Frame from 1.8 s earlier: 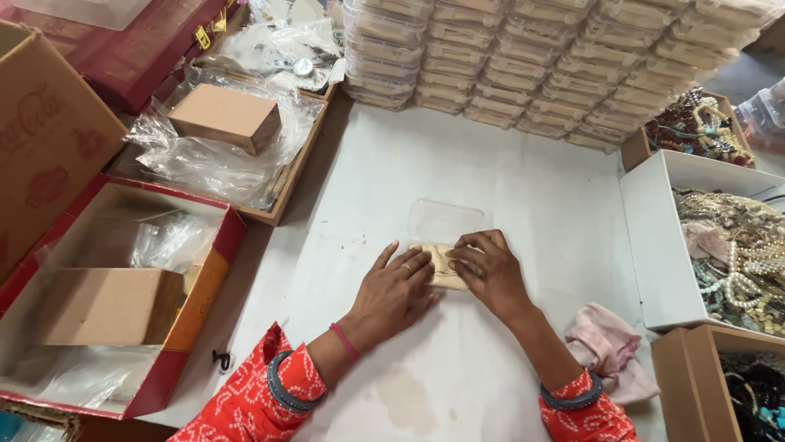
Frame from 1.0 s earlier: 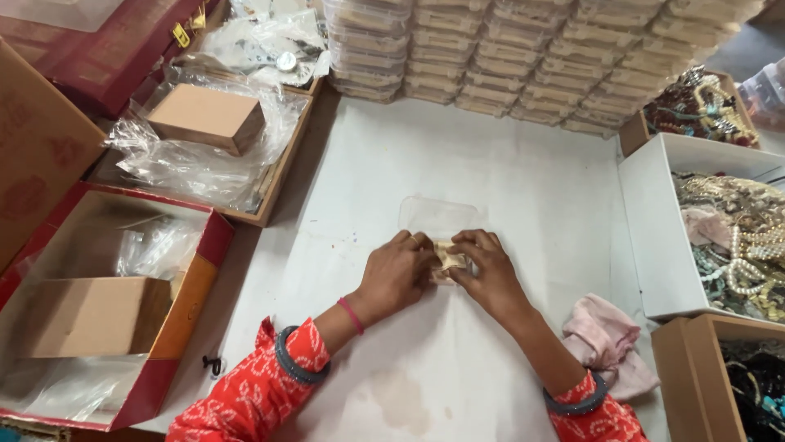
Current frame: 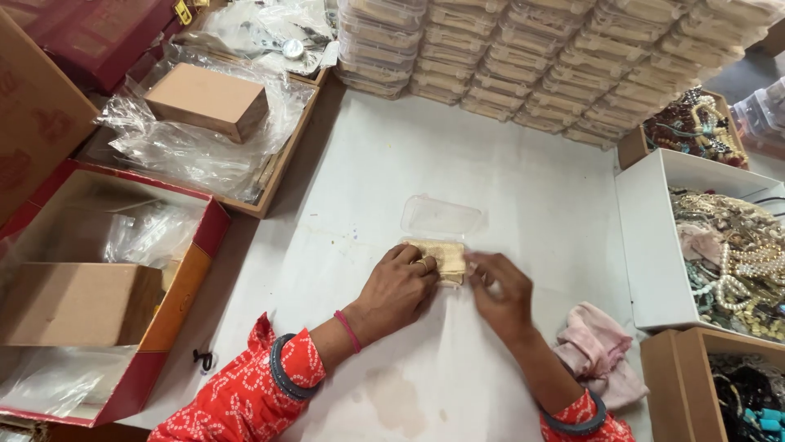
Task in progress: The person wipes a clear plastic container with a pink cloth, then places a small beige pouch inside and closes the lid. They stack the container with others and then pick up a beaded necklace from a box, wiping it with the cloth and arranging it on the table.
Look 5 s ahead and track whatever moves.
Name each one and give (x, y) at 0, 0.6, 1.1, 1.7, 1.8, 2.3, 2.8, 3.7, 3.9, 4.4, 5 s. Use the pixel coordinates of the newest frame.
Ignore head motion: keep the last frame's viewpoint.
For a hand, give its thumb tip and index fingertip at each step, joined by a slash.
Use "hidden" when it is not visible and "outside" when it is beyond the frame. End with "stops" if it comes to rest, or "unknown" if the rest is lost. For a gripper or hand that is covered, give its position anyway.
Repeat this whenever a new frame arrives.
left hand: (432, 289)/(430, 281) (431, 289)/(429, 280) (430, 287)/(441, 265) (433, 285)/(442, 265) (429, 288)/(438, 266) (399, 280)/(384, 266) (413, 255)/(408, 251) (423, 280)/(420, 265) (426, 282)/(420, 260) (427, 284)/(424, 260) (430, 292)/(426, 259)
right hand: (460, 275)/(459, 261) (467, 266)/(469, 266) (473, 269)/(459, 260) (455, 271)/(458, 244) (454, 272)/(455, 245) (453, 270)/(457, 246) (454, 270)/(458, 246) (455, 269)/(456, 247) (458, 264)/(457, 245) (461, 259)/(462, 246) (487, 247)/(478, 221)

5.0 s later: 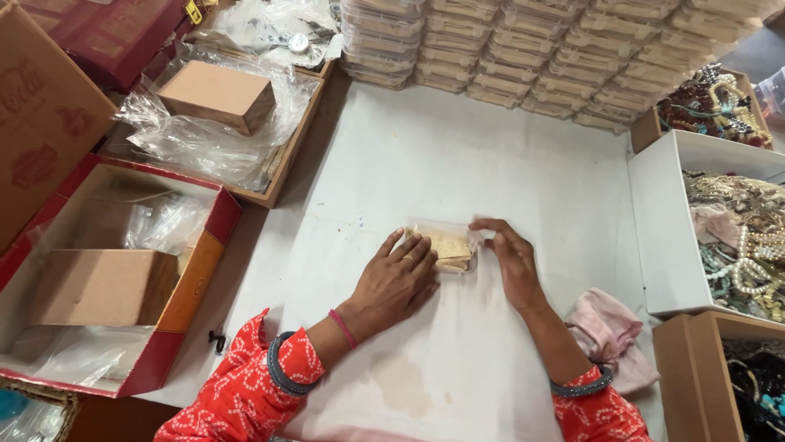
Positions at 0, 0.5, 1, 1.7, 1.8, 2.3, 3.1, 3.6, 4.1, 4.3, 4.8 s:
clear plastic container with hinged lid: (443, 246) (443, 248) (443, 245) (442, 247) (444, 247) (447, 246) (457, 240) (457, 245) (460, 242) stops
small beige pouch: (444, 248) (441, 245) (442, 243) (440, 243) (443, 243) (446, 242) (459, 237) (460, 241) (461, 240) stops
left hand: (435, 283)/(431, 250) (403, 285)/(404, 265) (411, 279)/(419, 248) (400, 262)/(405, 235) (416, 271)/(419, 238) (418, 270)/(423, 244) (434, 260)/(437, 237) (432, 264)/(435, 239) (434, 262)/(435, 228) (431, 263)/(436, 234) (429, 261)/(433, 220)
right hand: (493, 237)/(484, 211) (461, 261)/(464, 244) (458, 264)/(462, 245) (458, 264)/(461, 244) (459, 264)/(463, 245) (458, 265)/(462, 245) (469, 256)/(475, 237) (475, 252)/(487, 233) (481, 253)/(492, 233) (480, 256)/(491, 234) (489, 251)/(495, 233)

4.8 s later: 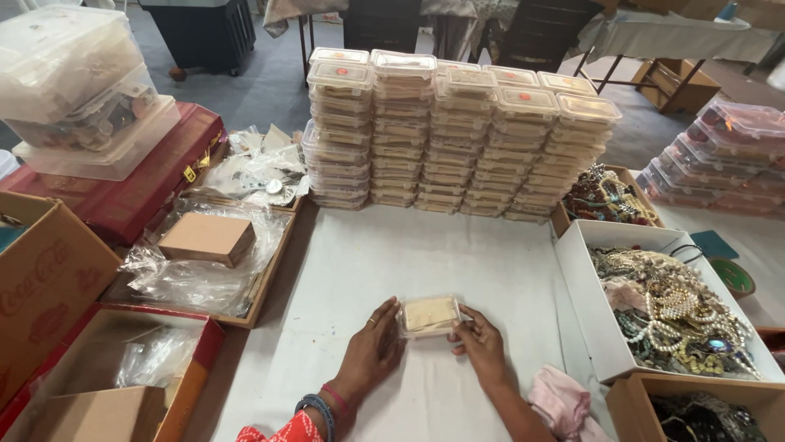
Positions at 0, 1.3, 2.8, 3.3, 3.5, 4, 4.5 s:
clear plastic container with hinged lid: (430, 316) (546, 94) (542, 83) hidden hidden hidden hidden
small beige pouch: (430, 313) (546, 92) hidden hidden hidden hidden hidden
tangled bunch of turquoise and dark necklaces: (714, 421) (714, 421) (714, 421) (714, 421) (714, 421) (714, 421) outside
left hand: (399, 341)/(397, 304) (402, 343)/(408, 325) (401, 341)/(407, 328) (414, 358)/(417, 347) (413, 360)/(416, 347) (405, 357)/(407, 343) (403, 357)/(406, 343)
right hand: (455, 325)/(459, 307) (577, 93)/(576, 99) (698, 209)/(720, 166) outside outside outside outside

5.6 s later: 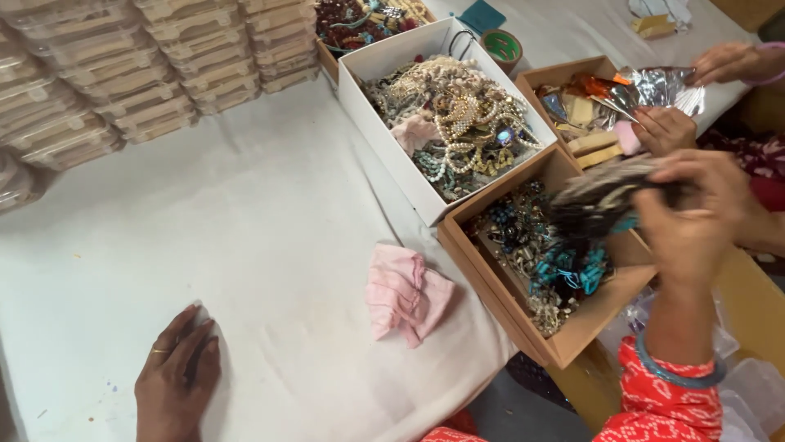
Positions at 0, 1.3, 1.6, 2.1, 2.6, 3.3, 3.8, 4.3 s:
white and brown beaded necklace: hidden hidden hidden (551, 249) (551, 249) (551, 249) (548, 261) (613, 235)
tangled bunch of turquoise and dark necklaces: (595, 221) (567, 199) (533, 218) (532, 257) (540, 248) (549, 248) (539, 257) (539, 257)
right hand: (650, 188)/(662, 189) (589, 188)/(593, 148) (572, 231)/(553, 189) (574, 246)/(569, 226) (538, 328)/(522, 295) (572, 192)/(573, 167) (555, 244)/(561, 235) (671, 198)/(671, 190)

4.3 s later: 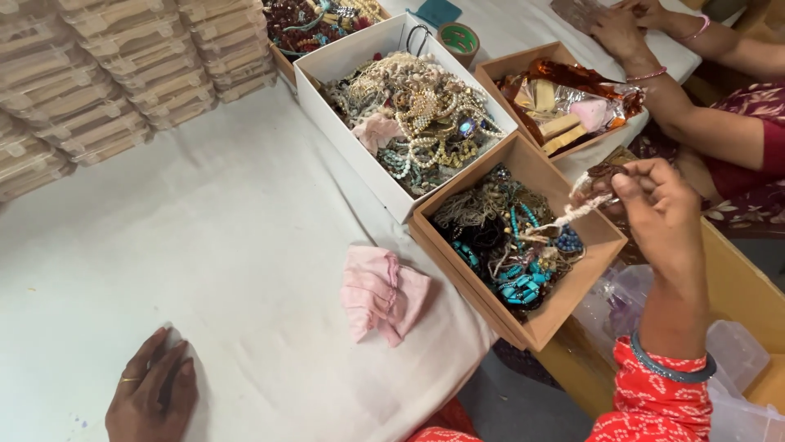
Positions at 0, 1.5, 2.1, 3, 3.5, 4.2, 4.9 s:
pink cloth: (383, 292) (383, 292) (383, 292) (344, 296) (168, 401) (159, 396) (170, 359)
white and brown beaded necklace: (567, 219) (191, 360) (194, 351) (207, 320) (217, 308) (206, 297) (199, 306)
left hand: (189, 364)/(181, 347) (69, 409)/(60, 382) (183, 389)/(175, 376) (187, 409)/(158, 386) (174, 410)/(165, 397) (165, 414)/(150, 418) (152, 424)/(148, 422)
right hand: (618, 177)/(618, 171) (314, 315)/(296, 297) (205, 314)/(157, 315) (343, 326)/(343, 274) (229, 378)/(170, 396) (214, 375)/(172, 383) (231, 329)/(197, 323)

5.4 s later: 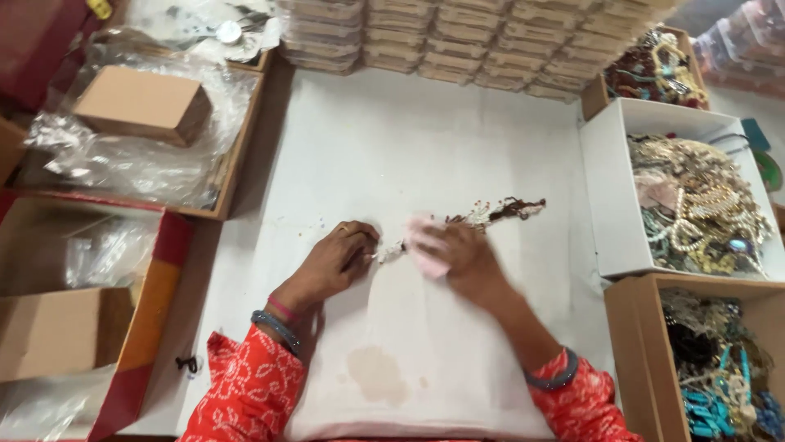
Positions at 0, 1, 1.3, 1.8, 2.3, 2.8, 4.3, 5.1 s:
pink cloth: (428, 247) (572, 230) (572, 230) (572, 230) (572, 230) (572, 230) (534, 225) (408, 270)
white and brown beaded necklace: (466, 220) (436, 211) (443, 204) (440, 229) (448, 219) (468, 217) (416, 227) (417, 216)
left hand: (367, 259)/(366, 256) (320, 201)/(327, 220) (308, 196)/(312, 224) (356, 228)/(349, 243) (323, 203)/(317, 227) (349, 220)/(338, 227) (451, 337)/(455, 315) (440, 341)/(441, 327)
right hand: (433, 266)/(417, 244) (561, 205)/(561, 200) (567, 203)/(564, 197) (552, 215)/(554, 211) (576, 208)/(573, 202) (604, 209)/(607, 199) (547, 244)/(539, 221) (454, 265)/(420, 254)

